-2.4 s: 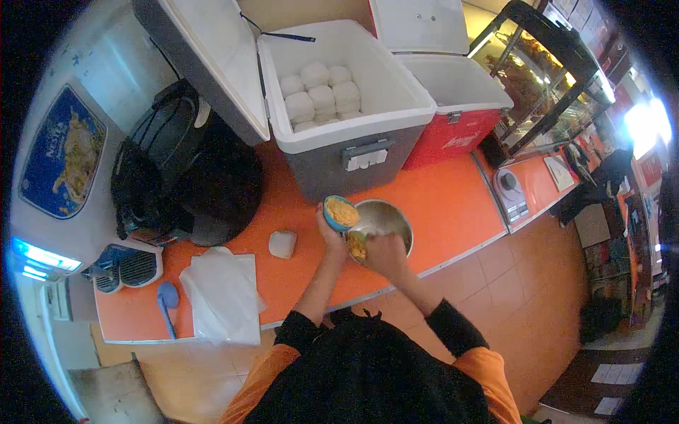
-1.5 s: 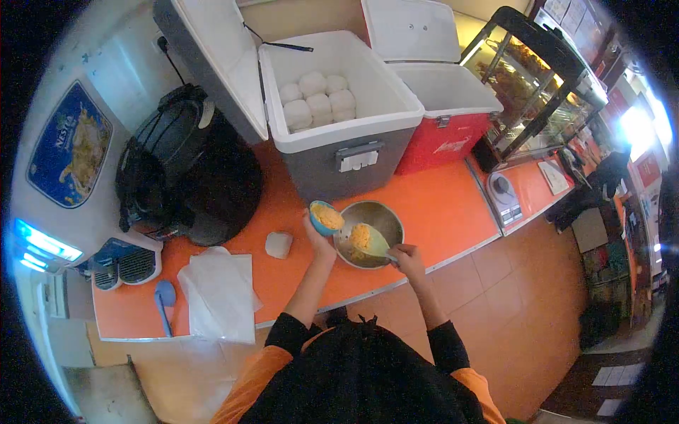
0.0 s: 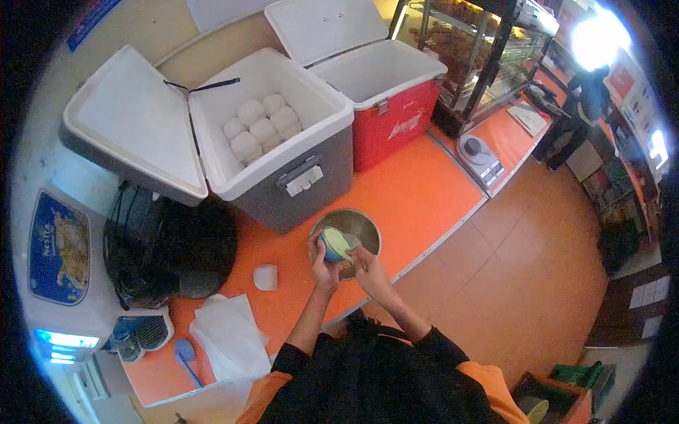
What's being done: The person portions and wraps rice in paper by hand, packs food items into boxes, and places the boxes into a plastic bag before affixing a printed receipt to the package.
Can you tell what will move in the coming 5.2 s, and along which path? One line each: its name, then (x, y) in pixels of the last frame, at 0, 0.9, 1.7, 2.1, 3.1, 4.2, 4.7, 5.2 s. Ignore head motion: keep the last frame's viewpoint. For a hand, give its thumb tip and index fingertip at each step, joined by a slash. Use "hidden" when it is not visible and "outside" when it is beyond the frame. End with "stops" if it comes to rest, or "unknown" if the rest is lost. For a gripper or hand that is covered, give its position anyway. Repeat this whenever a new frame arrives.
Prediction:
small blue rice mold cup: (332, 246) (322, 246) (323, 254) (304, 261) (330, 296) stops
pale green rice paddle: (339, 244) (330, 243) (325, 250) (346, 236) (340, 244) (354, 237) (344, 255) (341, 234)
left hand: (318, 241)/(321, 232) (304, 232)/(326, 232) (306, 237)/(330, 246) (283, 252)/(306, 248) (301, 287)/(294, 274) (326, 255)/(317, 238) (313, 245)/(306, 231) (312, 241)/(306, 227)
right hand: (357, 256)/(352, 254) (355, 250)/(346, 246) (354, 260)/(346, 256) (366, 235)/(366, 229) (361, 256)/(353, 246) (369, 254)/(365, 243) (357, 272)/(358, 267) (358, 262)/(354, 243)

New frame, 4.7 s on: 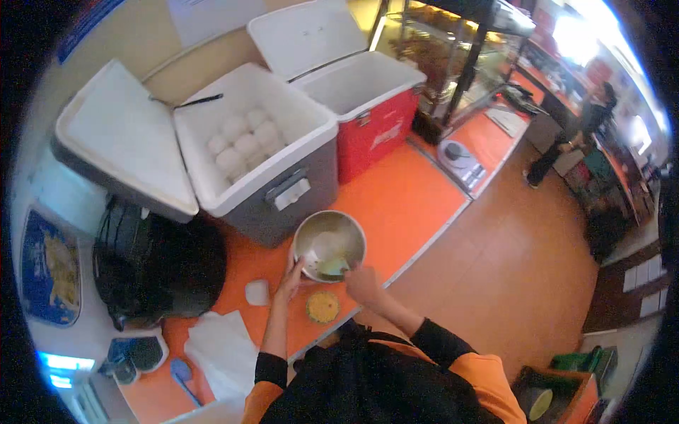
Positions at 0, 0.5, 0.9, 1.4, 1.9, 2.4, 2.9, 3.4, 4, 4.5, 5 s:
pale green rice paddle: (334, 266) (329, 245) (331, 232) (331, 239) (335, 260) (332, 252) (340, 256) (346, 256) (352, 255) (358, 232) (350, 271)
steel mixing bowl: (329, 246) (331, 246) (330, 244) (332, 245) (331, 249) (336, 244) (338, 240) (338, 236) (350, 250) (334, 244) (335, 242)
left hand: (303, 258)/(295, 244) (302, 255)/(295, 241) (304, 254)/(296, 239) (305, 255)/(298, 239) (299, 246)/(294, 234) (306, 241)/(304, 228) (312, 237)/(311, 224) (309, 219)/(311, 218) (325, 225)/(332, 237) (294, 232)/(297, 228) (337, 320)/(308, 298)
right hand: (349, 281)/(349, 276) (349, 272)/(343, 253) (350, 262)/(344, 245) (348, 259)/(346, 254) (354, 261)/(348, 256) (348, 263)/(346, 259) (355, 271)/(355, 265) (361, 258)/(364, 257) (368, 237)/(371, 244) (384, 225)/(377, 234) (374, 272)/(369, 276)

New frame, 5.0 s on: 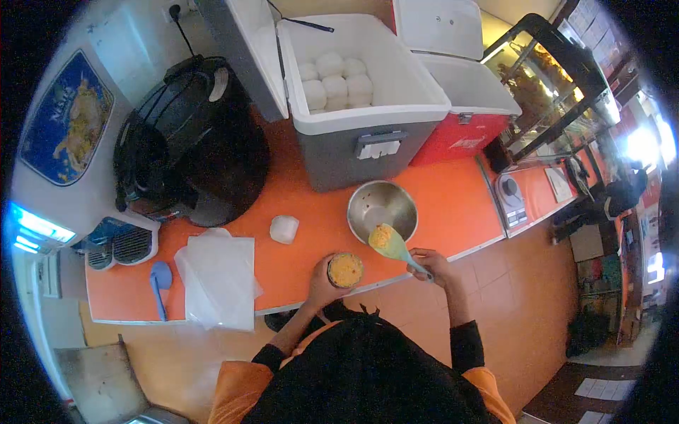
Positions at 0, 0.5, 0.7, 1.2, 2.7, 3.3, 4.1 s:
small blue rice mold cup: (345, 270) (364, 228) (377, 223) (358, 223) (201, 277) (198, 278) (369, 208)
pale green rice paddle: (394, 246) (389, 226) (386, 223) (394, 218) (383, 236) stops
left hand: (355, 288)/(336, 255) (376, 244)/(356, 210) (396, 240)/(372, 205) (375, 241)/(348, 207) (213, 328)/(203, 311) (206, 327)/(206, 314) (208, 327)/(208, 320)
right hand: (415, 257)/(407, 259) (404, 252)/(399, 236) (396, 258)/(399, 233) (407, 247)/(404, 226) (199, 288)/(200, 262) (196, 285)/(197, 263) (365, 203)/(392, 191)

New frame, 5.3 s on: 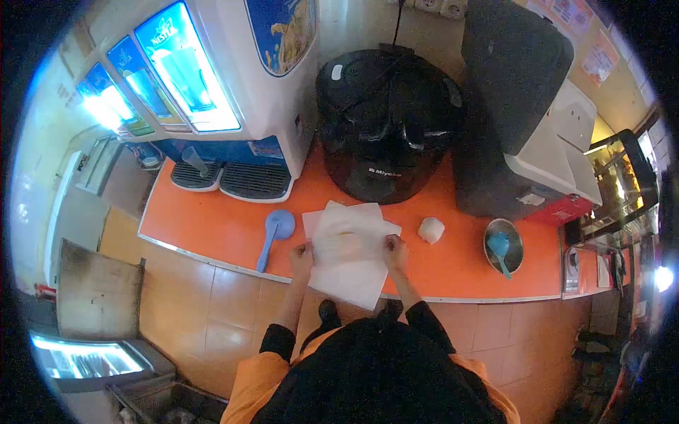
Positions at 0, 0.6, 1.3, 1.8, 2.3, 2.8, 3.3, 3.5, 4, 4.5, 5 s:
paper-wrapped rice ball: (431, 230) (431, 230) (431, 230) (431, 230) (431, 230) (431, 230) (431, 230) (431, 230) (431, 230) (431, 230) (419, 237)
orange rice portion with paper wrapper: (346, 244) (343, 246) (346, 240) (345, 247) (346, 245) (341, 239) (346, 245) (351, 242) (386, 255) (447, 274) (522, 329)
left hand: (308, 239)/(310, 252) (310, 262)/(309, 269) (341, 237)/(345, 228) (346, 252)/(348, 237) (336, 257)/(333, 254) (328, 235)/(329, 228) (340, 259)/(336, 244) (342, 251)/(340, 240) (387, 244)/(385, 237) (445, 252)/(431, 250) (431, 241)/(417, 221)
right hand: (382, 240)/(385, 237) (351, 263)/(345, 242) (355, 263)/(346, 242) (356, 265)/(350, 253) (364, 250)/(361, 243) (353, 225)/(349, 210) (360, 254)/(360, 238) (362, 255)/(363, 235) (394, 258)/(395, 239) (454, 275)/(446, 271) (531, 330)/(522, 323)

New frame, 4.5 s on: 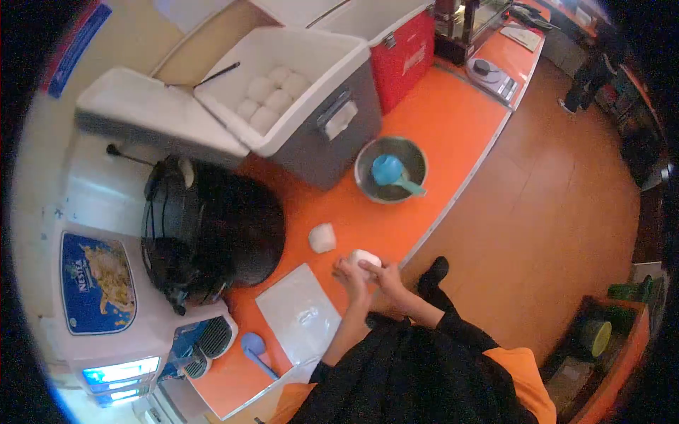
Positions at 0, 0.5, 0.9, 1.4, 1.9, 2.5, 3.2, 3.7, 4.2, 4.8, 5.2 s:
paper-wrapped rice ball: (321, 237) (328, 247) (434, 167) (535, 86) (546, 19) (543, 6) (535, 7) stops
orange rice portion with paper wrapper: (365, 262) (491, 209) (556, 128) (579, 89) (570, 41) (556, 22) outside outside outside stops
left hand: (338, 255)/(336, 256) (338, 238)/(311, 240) (459, 114)/(440, 121) (522, 64)/(513, 67) (540, 10)/(540, 13) (542, 3)/(540, 3) outside outside outside outside outside
right hand: (364, 263)/(360, 261) (512, 188)/(497, 191) (570, 113)/(561, 110) (587, 77)/(581, 76) (575, 32)/(571, 31) (556, 13)/(554, 14) outside outside outside stops

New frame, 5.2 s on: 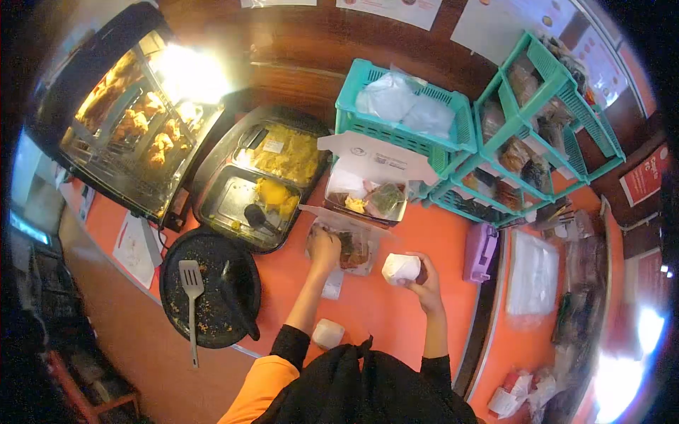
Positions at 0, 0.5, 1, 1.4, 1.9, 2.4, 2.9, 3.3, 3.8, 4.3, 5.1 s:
paper-wrapped rice ball: (328, 334) (328, 334) (328, 334) (328, 334) (328, 334) (328, 334) (328, 334) (332, 332) (420, 279) (390, 180) (341, 182)
orange rice portion with paper wrapper: (402, 268) (388, 271) (372, 260) (376, 258) (324, 245) stops
left hand: (333, 232)/(323, 229) (327, 241)/(323, 240) (333, 247)/(328, 245) (351, 259)/(345, 247) (358, 270)/(353, 255) (351, 263)/(351, 258) (306, 328)/(300, 316) (326, 342)/(328, 326) (342, 185)/(351, 167) (360, 216)/(351, 200) (333, 205)/(340, 188)
right hand: (397, 282)/(409, 255) (386, 284)/(395, 258) (370, 273)/(378, 250) (378, 266)/(381, 245) (326, 252)/(321, 232) (327, 239)/(328, 229) (344, 321)/(347, 310) (331, 345)/(333, 318) (418, 294)/(425, 268) (386, 199)/(396, 166) (346, 185)/(338, 176)

